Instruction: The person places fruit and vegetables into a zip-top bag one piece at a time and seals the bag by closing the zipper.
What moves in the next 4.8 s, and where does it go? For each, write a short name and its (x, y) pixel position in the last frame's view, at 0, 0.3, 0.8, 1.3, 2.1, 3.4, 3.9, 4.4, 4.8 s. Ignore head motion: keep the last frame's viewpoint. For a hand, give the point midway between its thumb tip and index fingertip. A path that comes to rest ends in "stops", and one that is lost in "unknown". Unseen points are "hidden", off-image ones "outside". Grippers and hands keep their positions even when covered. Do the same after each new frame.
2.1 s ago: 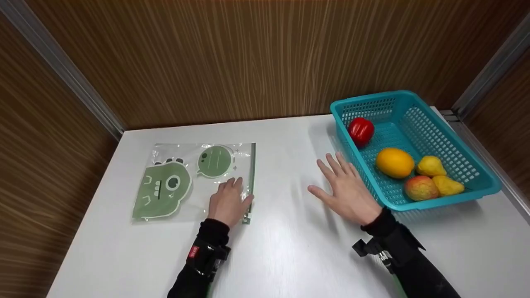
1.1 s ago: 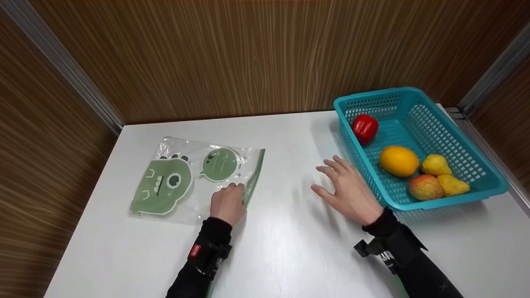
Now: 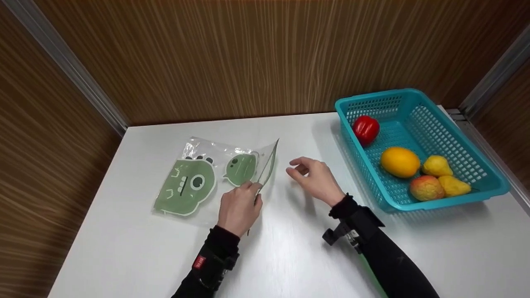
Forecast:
clear zip-top bag with green cartoon print: (217, 181) (225, 183) (229, 186) (231, 179) (229, 180) (235, 177) (236, 166) (247, 162) (249, 164)
left hand: (265, 190) (275, 195) (279, 193) (279, 181) (281, 183) (265, 176) (236, 151) (265, 161) (272, 165)
right hand: (293, 166) (284, 158) (286, 163) (287, 157) (283, 166) (286, 171) (290, 167) (290, 164) (289, 163)

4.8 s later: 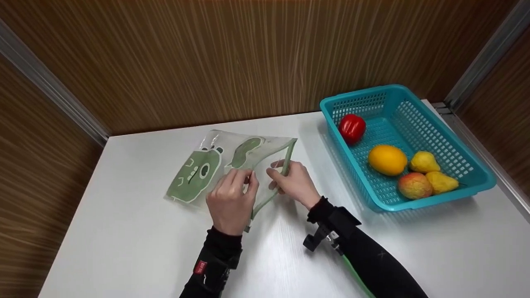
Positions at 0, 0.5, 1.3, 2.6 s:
left hand: (255, 172) (219, 162) (236, 169) (236, 169)
right hand: (275, 167) (275, 173) (288, 159) (382, 157)

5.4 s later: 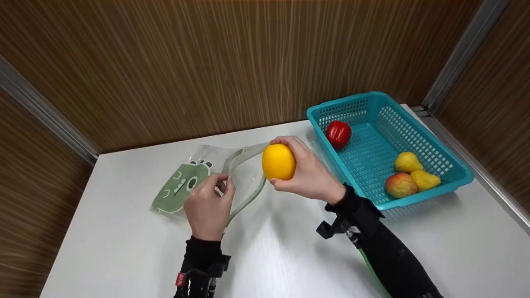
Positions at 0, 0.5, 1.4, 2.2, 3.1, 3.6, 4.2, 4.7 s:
clear zip-top bag with green cartoon print: (215, 181) (215, 181) (218, 191) (216, 190) (215, 192) (215, 191) stops
orange-yellow oval citrus fruit: (279, 162) (271, 166) (264, 195) (255, 197) (240, 181) stops
left hand: (233, 177) (238, 179) (242, 178) (253, 181) (247, 179) (237, 176) (230, 175) (232, 176)
right hand: (277, 160) (268, 163) (261, 193) (257, 198) (254, 184) (255, 192) (294, 182) (346, 161)

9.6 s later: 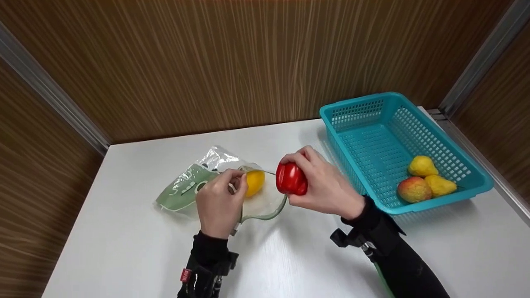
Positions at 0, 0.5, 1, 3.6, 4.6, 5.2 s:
red bell pepper: (291, 179) (285, 194) (273, 201) hidden (252, 185) (252, 185)
right hand: (290, 179) (284, 194) (271, 200) (252, 184) (271, 195) (320, 184)

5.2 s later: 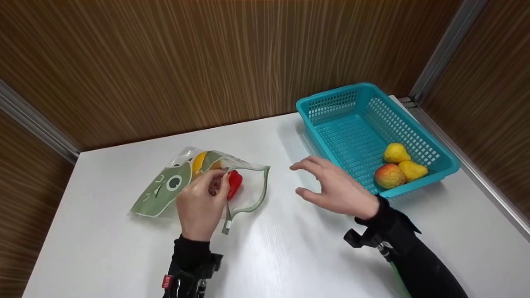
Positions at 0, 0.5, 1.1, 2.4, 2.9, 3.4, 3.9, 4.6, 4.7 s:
red-yellow mango: (389, 175) (389, 175) (389, 175) (384, 176) (382, 167) (368, 155) (321, 174) (270, 188) (270, 191)
right hand: (299, 178) (350, 161) (377, 159) (379, 182) (377, 169) (361, 156) (314, 173) (265, 187) (264, 189)

